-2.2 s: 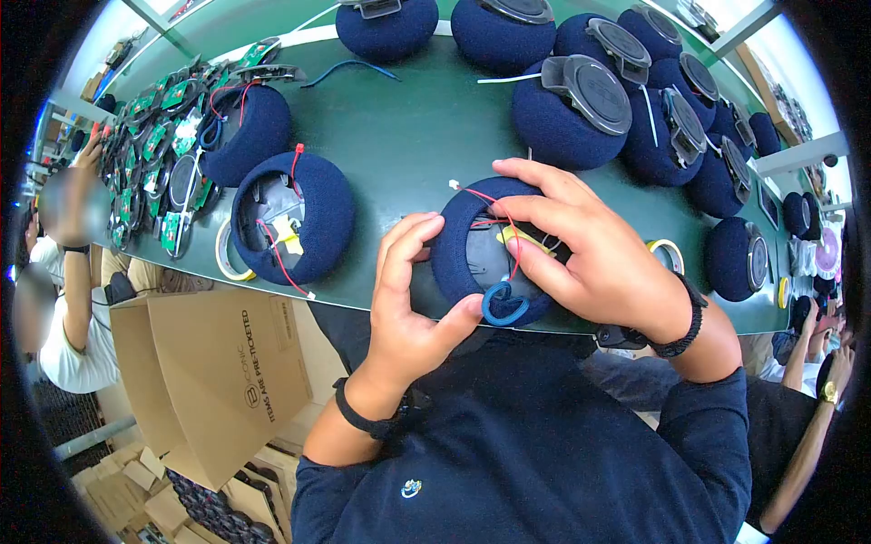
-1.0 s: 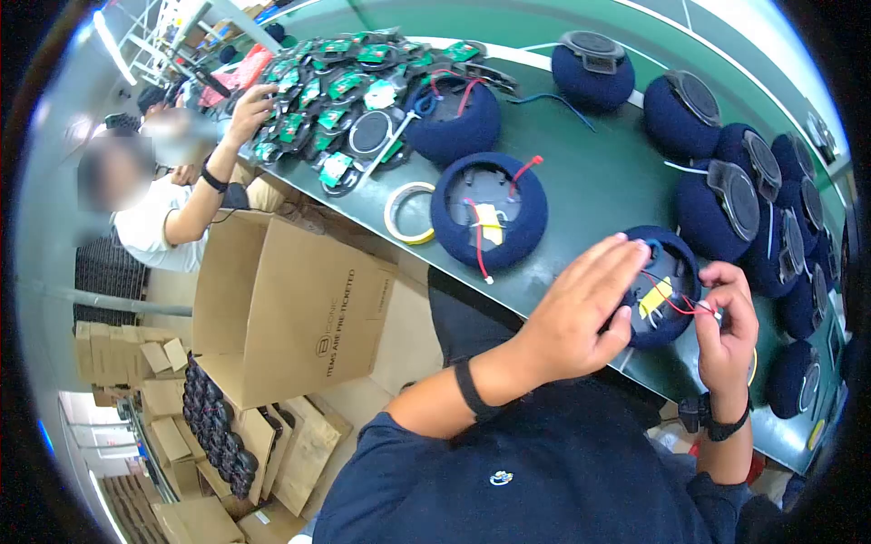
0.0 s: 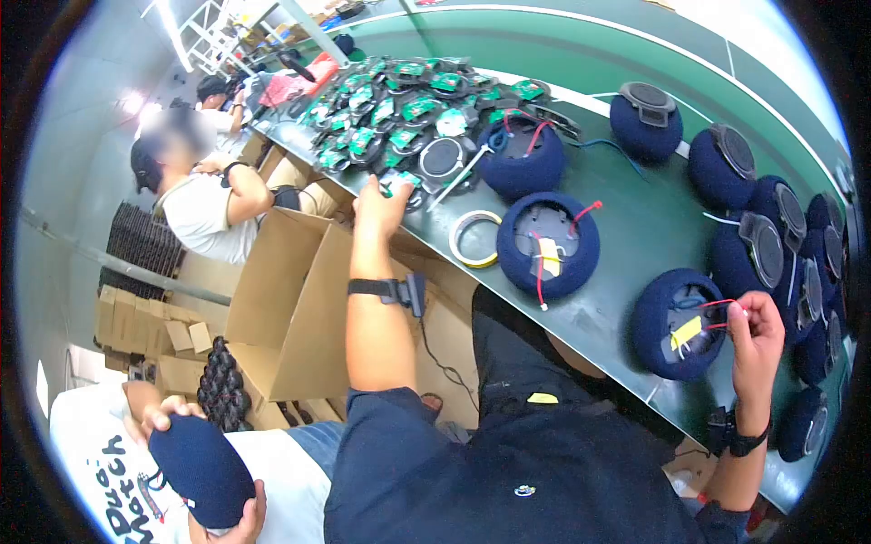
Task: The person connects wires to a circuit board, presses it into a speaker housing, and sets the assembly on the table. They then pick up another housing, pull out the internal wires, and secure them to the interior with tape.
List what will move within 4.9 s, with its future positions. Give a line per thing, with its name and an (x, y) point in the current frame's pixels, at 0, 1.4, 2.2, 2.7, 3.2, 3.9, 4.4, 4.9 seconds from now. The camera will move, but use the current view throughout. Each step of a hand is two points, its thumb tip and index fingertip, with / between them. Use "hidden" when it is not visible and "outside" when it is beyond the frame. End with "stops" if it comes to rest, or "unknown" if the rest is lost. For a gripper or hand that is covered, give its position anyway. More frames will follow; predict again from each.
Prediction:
black round cover with green circuit board: (399, 188) (655, 394) (655, 362) (651, 325) (669, 329) (695, 342) (701, 342) (706, 338)
left hand: (402, 184)/(368, 178) (667, 414)/(680, 335) (658, 354)/(636, 295) (642, 316)/(629, 268) (665, 338)/(643, 279) (692, 359)/(674, 308) (699, 361)/(683, 318) (699, 356)/(695, 308)
right hand: (730, 312)/(736, 310) (734, 332)/(743, 309) (709, 344)/(710, 334) (698, 373)/(706, 347) (710, 365)/(712, 358) (714, 374)/(717, 367) stops

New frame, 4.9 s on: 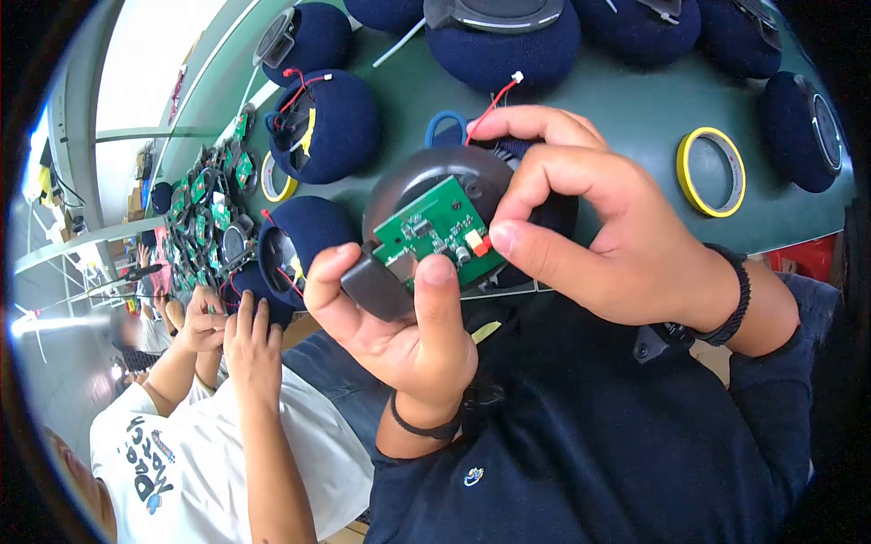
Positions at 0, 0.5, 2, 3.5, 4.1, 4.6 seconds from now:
black round cover with green circuit board: (433, 228) (440, 220) (450, 213) (422, 261) (406, 245) (423, 229)
left hand: (432, 270)/(340, 244) (440, 247)/(342, 220) (454, 244)/(359, 211) (406, 300)/(347, 273) (403, 282)/(338, 257) (409, 258)/(343, 231)
right hand: (511, 241)/(517, 230) (518, 232)/(520, 231) (524, 239)/(517, 219) (518, 134)/(495, 102) (482, 193)/(470, 183) (489, 225)/(491, 207)

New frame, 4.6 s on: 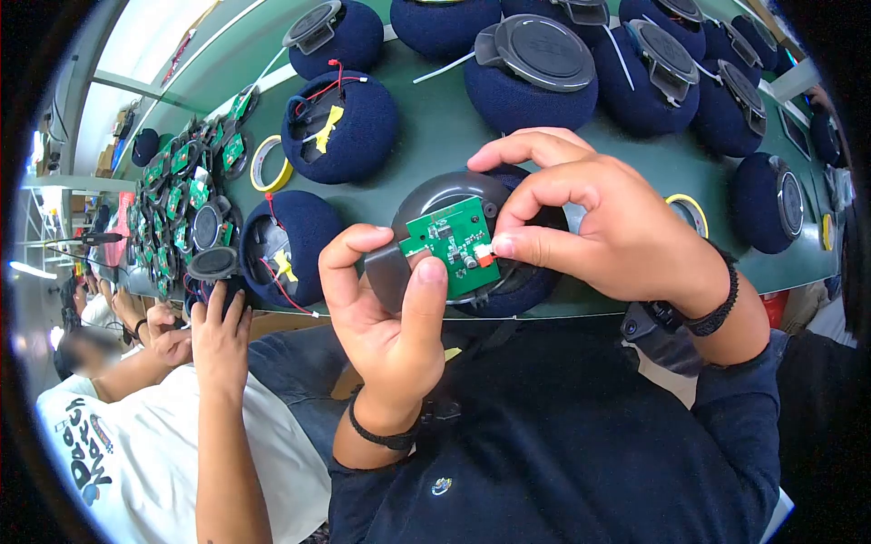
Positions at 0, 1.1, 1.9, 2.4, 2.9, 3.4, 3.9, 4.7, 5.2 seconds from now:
navy fabric speaker housing with wires: (501, 248) (501, 248) (502, 245) (494, 245) (489, 253) outside outside outside outside
black round cover with green circuit board: (453, 243) (463, 232) (485, 241) (490, 239) (484, 249) hidden outside outside outside
navy fabric speaker housing with wires: (340, 126) (340, 126) (340, 126) (340, 126) (340, 126) (340, 126) (340, 126) (337, 127) (414, 189)
left hand: (434, 269)/(372, 231) (447, 256)/(397, 215) (456, 285)/(459, 255) (492, 318)/(446, 238) (472, 337)/(391, 209) (439, 320)/(355, 213) (454, 304)/(388, 206) (382, 155)/(328, 127) (433, 253)/(415, 229)
right hand: (512, 250)/(514, 235) (514, 243)/(526, 215) (560, 241)/(535, 211) (547, 291)/(541, 216) (521, 329)/(463, 193) unknown

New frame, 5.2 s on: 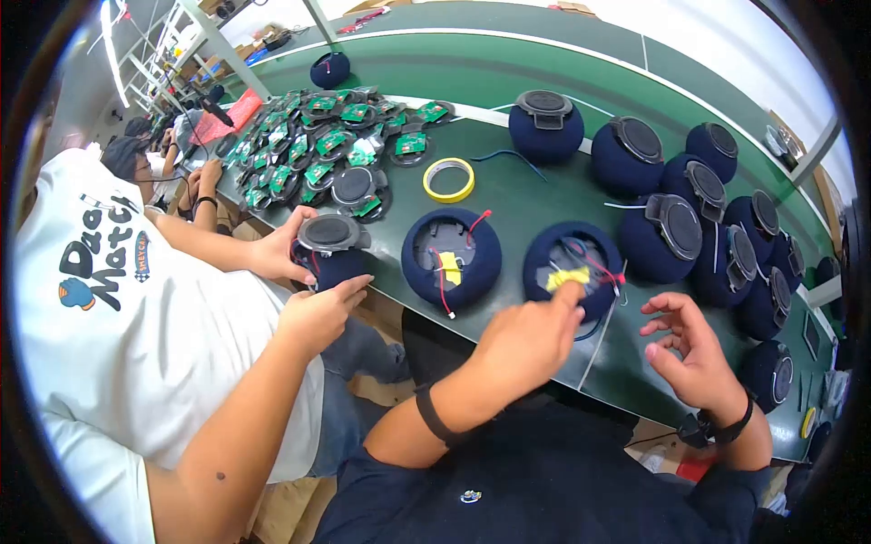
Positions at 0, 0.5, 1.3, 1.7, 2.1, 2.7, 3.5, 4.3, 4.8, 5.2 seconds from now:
navy fabric speaker housing with wires: (573, 271) (591, 296) (585, 299) (585, 298) (585, 296) (612, 311) stops
black round cover with green circuit board: hidden hidden (409, 152) (407, 152) (415, 97) (603, 287) (537, 333) (538, 323) (532, 350) (566, 306)
left hand: (578, 316)/(572, 296) (500, 230)/(489, 197) (425, 154)/(404, 139) (423, 157)/(398, 150) (435, 103)/(408, 80) (612, 325)/(579, 232) (547, 360)/(526, 300) (539, 347)/(539, 279) (527, 330)/(511, 295) (551, 312)/(527, 253)
right hand: (647, 356)/(649, 306) (616, 348)/(630, 286) (609, 345)/(621, 307) (610, 345)/(624, 308) (614, 340)/(629, 311) (628, 342)/(644, 333) (652, 272)/(649, 265) (644, 301)/(644, 288) (636, 352)/(673, 352) (641, 348)/(641, 332)

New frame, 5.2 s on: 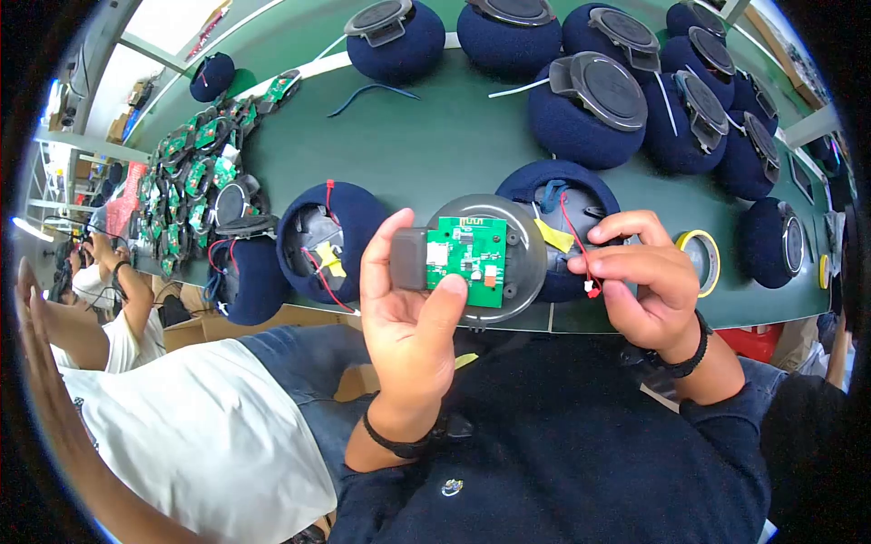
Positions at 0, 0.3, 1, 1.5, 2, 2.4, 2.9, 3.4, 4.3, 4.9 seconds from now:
black round cover with green circuit board: (476, 260) (471, 253) (452, 247) (514, 362) (527, 338) (525, 258) (530, 231) (528, 233) stops
left hand: (454, 278)/(398, 210) (445, 272)/(386, 212) (438, 274)/(365, 215) (506, 358)/(516, 297) (522, 298)/(518, 219) (501, 232)/(478, 176) (507, 231)/(453, 193) (502, 231)/(463, 190) (507, 236)/(458, 197) (508, 244)/(469, 203)
right hand: (606, 275)/(598, 259) (587, 297)/(581, 286) (549, 263)/(549, 239) (608, 252)/(626, 238) (598, 252)/(602, 219) (590, 248)/(587, 234) (581, 268)/(581, 253) (588, 271)/(575, 253) (572, 272)/(581, 257) (577, 272)/(580, 257)

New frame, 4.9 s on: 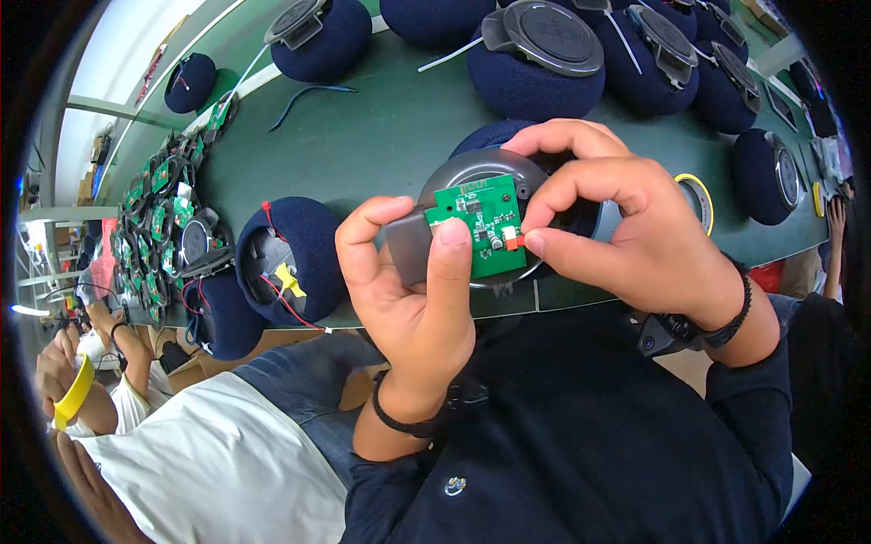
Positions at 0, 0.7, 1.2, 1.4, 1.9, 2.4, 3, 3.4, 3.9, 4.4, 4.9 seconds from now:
black round cover with green circuit board: (480, 223) (474, 228) (468, 275) (463, 281) (448, 217) (452, 215) (466, 211) (479, 211) (494, 211) (476, 207) (481, 206)
left hand: (454, 235)/(402, 197) (455, 239)/(398, 207) (449, 315)/(392, 295) (444, 322)/(384, 299) (411, 233)/(362, 198) (407, 233)/(360, 194) (436, 231)/(379, 190) (454, 231)/(398, 189) (465, 224)/(412, 187) (443, 215)/(389, 177) (452, 218)/(402, 176)
right hand: (545, 250)/(545, 233) (535, 246)/(553, 192) (511, 214)/(487, 192) (495, 186)/(482, 162) (531, 125)/(499, 121) (528, 210)/(530, 188) (529, 227)/(535, 206) (528, 231)/(526, 141) (538, 224)/(527, 144) (530, 223)/(499, 141) (522, 225)/(493, 135)

